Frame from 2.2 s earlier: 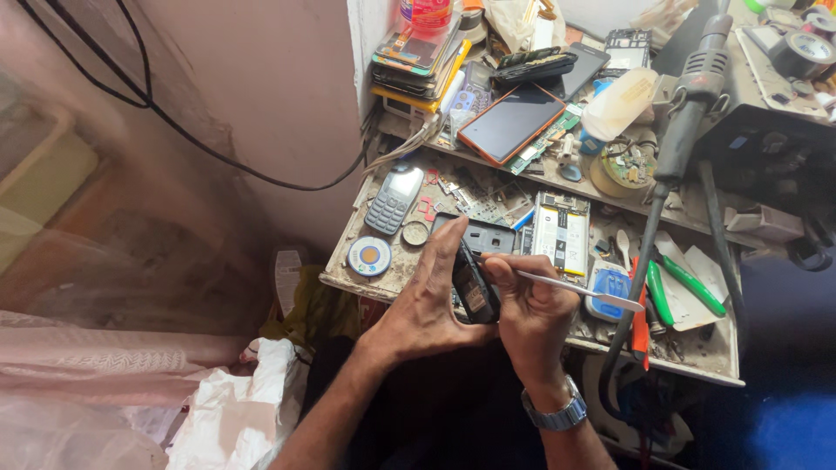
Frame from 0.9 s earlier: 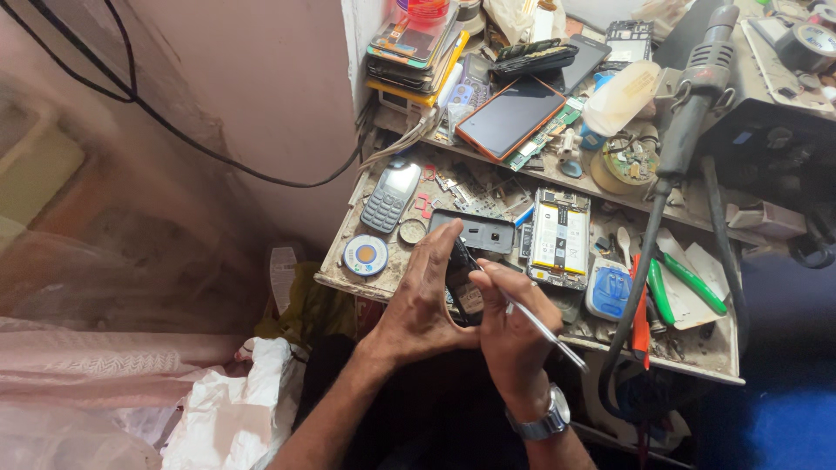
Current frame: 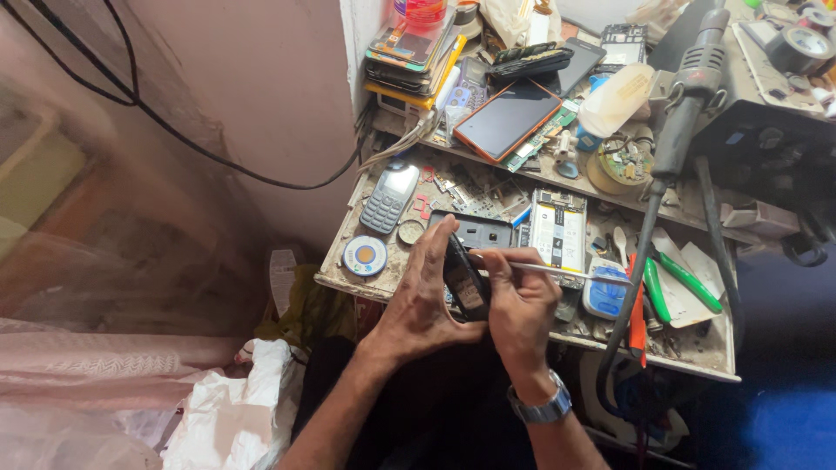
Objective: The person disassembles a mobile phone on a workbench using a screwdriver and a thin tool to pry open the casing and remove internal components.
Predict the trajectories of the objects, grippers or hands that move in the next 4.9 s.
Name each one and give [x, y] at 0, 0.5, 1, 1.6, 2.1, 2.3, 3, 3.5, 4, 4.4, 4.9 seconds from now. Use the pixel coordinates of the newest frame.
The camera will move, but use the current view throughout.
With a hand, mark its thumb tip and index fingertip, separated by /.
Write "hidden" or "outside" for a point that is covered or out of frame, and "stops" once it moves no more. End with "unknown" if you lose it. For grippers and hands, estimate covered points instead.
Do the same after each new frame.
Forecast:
metal pry tool: [555, 270] [535, 338] [530, 326] [528, 329] [559, 306] [537, 290] [568, 278] [538, 280] [546, 279] [538, 285] [553, 309]
phone body with blue circuit board: [465, 279] [463, 267] [455, 272] [454, 278] [469, 279] [454, 251] [444, 238] [437, 243] [444, 247] [435, 250] [437, 268]
black plastic inner phone frame: [462, 282] [459, 269] [451, 275] [449, 281] [466, 280] [451, 254] [443, 239] [435, 244] [441, 248] [432, 239] [431, 248]
left hand: [486, 330]/[448, 218] [484, 325]/[441, 202] [467, 322]/[455, 212] [460, 330]/[459, 216] [467, 323]/[482, 251] [479, 287]/[469, 224] [476, 248]/[457, 202] [472, 254]/[452, 206] [461, 259]/[452, 210] [459, 227]/[442, 220] [450, 218]/[443, 219]
right hand: [488, 253]/[484, 254] [503, 297]/[481, 275] [482, 289]/[464, 276] [480, 297]/[464, 279] [509, 249]/[470, 262] [494, 249]/[477, 231] [536, 244]/[529, 210] [493, 261]/[491, 242] [479, 255]/[479, 245] [470, 257]/[466, 249] [484, 277]/[478, 266]

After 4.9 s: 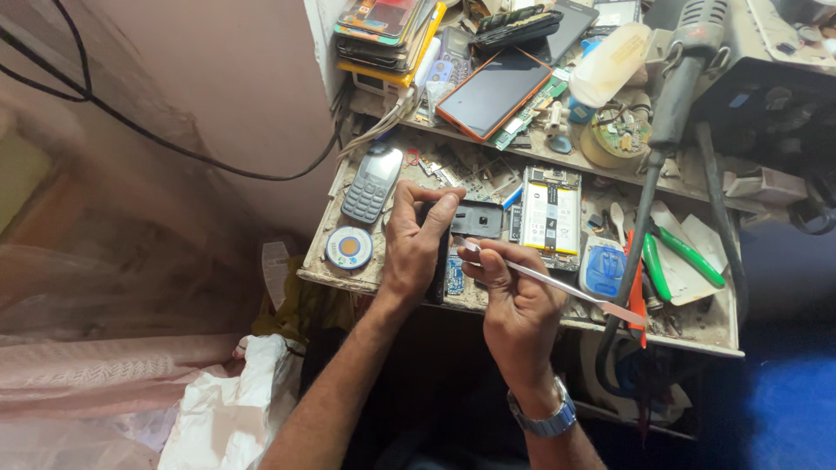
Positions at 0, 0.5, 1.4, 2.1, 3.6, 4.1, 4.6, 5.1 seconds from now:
metal pry tool: [555, 283] [538, 272] [542, 246] [548, 235] [561, 281] [552, 268] [544, 267] [553, 264]
phone body with blue circuit board: [438, 248] [441, 248] [445, 248] [448, 247] stops
left hand: [448, 197]/[442, 199] [454, 201]/[437, 201] [461, 201]/[446, 198] [467, 202]/[451, 197] [459, 194]/[449, 194] [454, 195]/[446, 192] [463, 198]/[449, 195] [450, 194]/[446, 195]
right hand: [486, 255]/[479, 244] [472, 246]/[469, 238] [473, 233]/[474, 234] [482, 233]/[479, 236] [494, 256]/[486, 253] [486, 247]/[479, 246] [478, 248]/[480, 249] [486, 247]/[476, 244]

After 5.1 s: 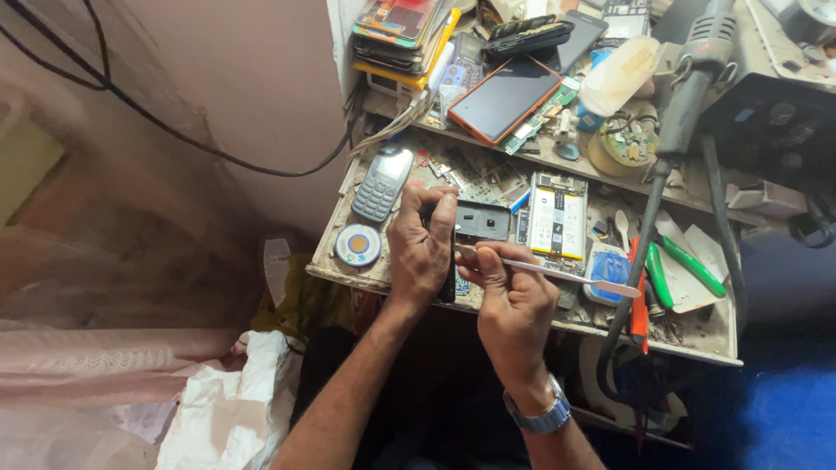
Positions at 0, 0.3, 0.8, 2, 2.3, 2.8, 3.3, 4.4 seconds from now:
metal pry tool: [549, 272] [538, 290] [540, 287] [551, 255] [571, 288] [516, 301] [539, 279] [594, 286]
phone body with blue circuit board: [449, 253] [449, 252] [451, 254] [455, 258] [453, 254] [469, 255] [488, 220] [499, 227]
black plastic inner phone frame: [430, 225] [429, 222] [430, 225] [437, 228] [435, 224] [455, 222] [414, 203] [409, 288]
left hand: [448, 199]/[444, 200] [448, 199]/[445, 198] [450, 203]/[445, 197] [461, 205]/[453, 200] [458, 201]/[450, 197] [485, 211]/[465, 162] [440, 209]/[427, 147] [455, 221]/[463, 224]
right hand: [482, 252]/[473, 249] [470, 256]/[469, 253] [474, 254]/[472, 251] [494, 246]/[475, 254] [515, 253]/[502, 241] [478, 246]/[470, 227] [508, 221]/[492, 214] [544, 224]/[536, 216]

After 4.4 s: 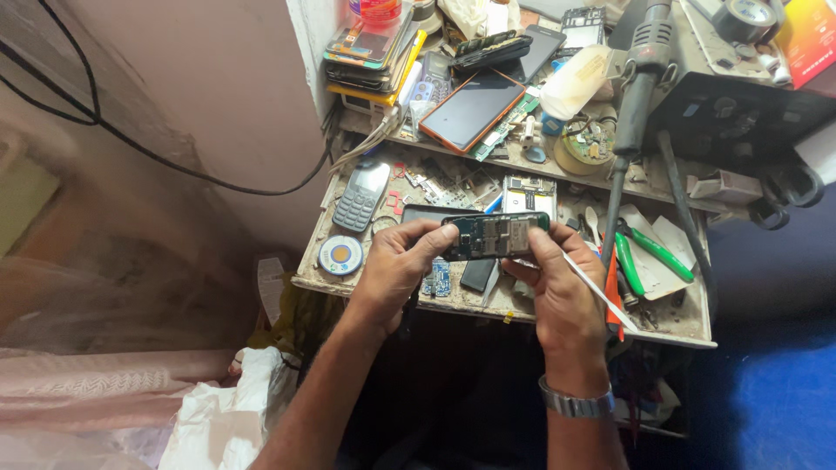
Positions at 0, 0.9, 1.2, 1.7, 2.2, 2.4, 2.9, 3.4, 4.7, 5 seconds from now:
metal pry tool: [594, 289] [539, 307] [546, 317] [544, 315] [544, 320] [534, 324] [544, 317] [539, 349] [544, 398] [543, 407]
phone body with blue circuit board: [495, 236] [463, 249] [461, 260] [462, 277] [451, 265] [446, 262] [455, 273] [439, 297] [462, 374] [464, 369]
black plastic inner phone frame: [410, 303] [436, 297] [427, 315] [417, 344] [415, 350] [414, 351] [412, 354] [410, 363] hidden hidden
left hand: [451, 233]/[459, 236] [452, 251]/[461, 243] [452, 259]/[465, 259] [458, 275]/[475, 271] [450, 275]/[462, 278] [446, 275]/[457, 278] [451, 278]/[466, 282] [441, 299]/[451, 291] [450, 364]/[463, 365] [449, 364]/[446, 372]
right hand: [540, 230]/[531, 223] [485, 275]/[476, 255] [483, 282]/[471, 265] [481, 272]/[471, 263] [487, 271]/[467, 261] [474, 288]/[461, 272] [483, 282]/[467, 276] [467, 316]/[456, 302] [486, 374]/[482, 359] [490, 380]/[484, 356]

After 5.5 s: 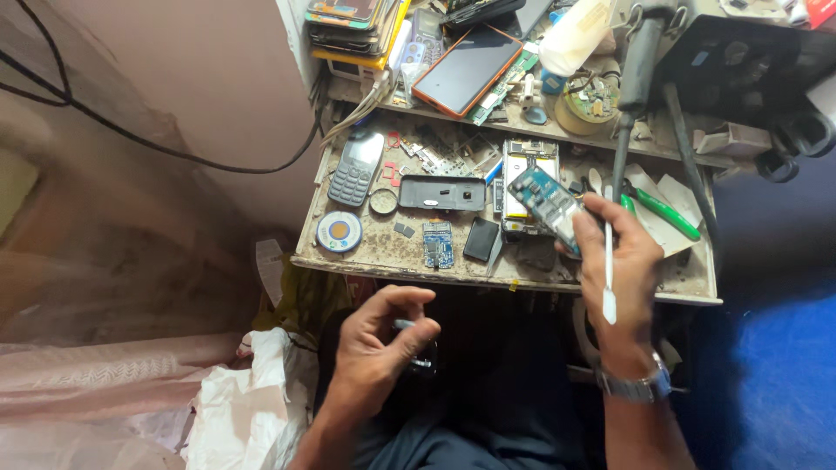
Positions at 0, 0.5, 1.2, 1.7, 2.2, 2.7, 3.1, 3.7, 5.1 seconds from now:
metal pry tool: [609, 261] [554, 243] [659, 181] hidden hidden hidden hidden hidden hidden
phone body with blue circuit board: [551, 209] [532, 197] [553, 192] stops
black plastic inner phone frame: [417, 346] [389, 289] [382, 269] [412, 265] [437, 262] [427, 284] [427, 260] [438, 261] [442, 265]
left hand: [433, 327]/[428, 299] [373, 286]/[372, 261] [384, 318]/[402, 310] [420, 335]/[439, 314] [459, 339]/[469, 315] [406, 268]/[412, 263] [399, 247]/[405, 245] [414, 245]/[418, 245] [424, 255]/[426, 243]
right hand: [579, 215]/[582, 199] [548, 208]/[569, 198] [652, 218]/[650, 250] [614, 227]/[630, 217] [478, 285]/[463, 271] [478, 234]/[476, 224] [463, 193]/[465, 190] [484, 235]/[475, 210] [469, 257]/[480, 212]

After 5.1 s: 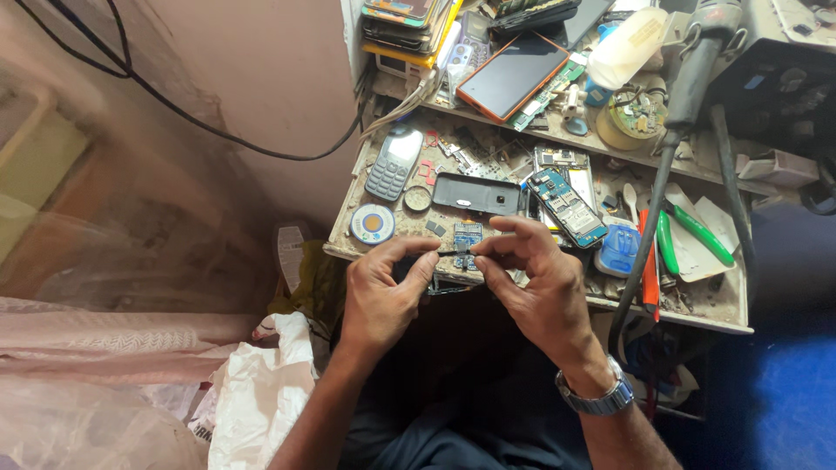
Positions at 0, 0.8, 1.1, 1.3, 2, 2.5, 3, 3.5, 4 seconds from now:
black plastic inner phone frame: [451, 270] [458, 273] [459, 274] [460, 276] stops
left hand: [433, 259]/[436, 247] [445, 255]/[444, 247] [451, 254]/[452, 250] [454, 255]/[454, 249] [450, 255]/[449, 241] stops
right hand: [479, 265]/[494, 221] [485, 257]/[485, 233] [460, 258]/[462, 243] [464, 260]/[469, 249] [484, 265]/[490, 256] [484, 266]/[487, 252] [485, 267]/[485, 256] stops

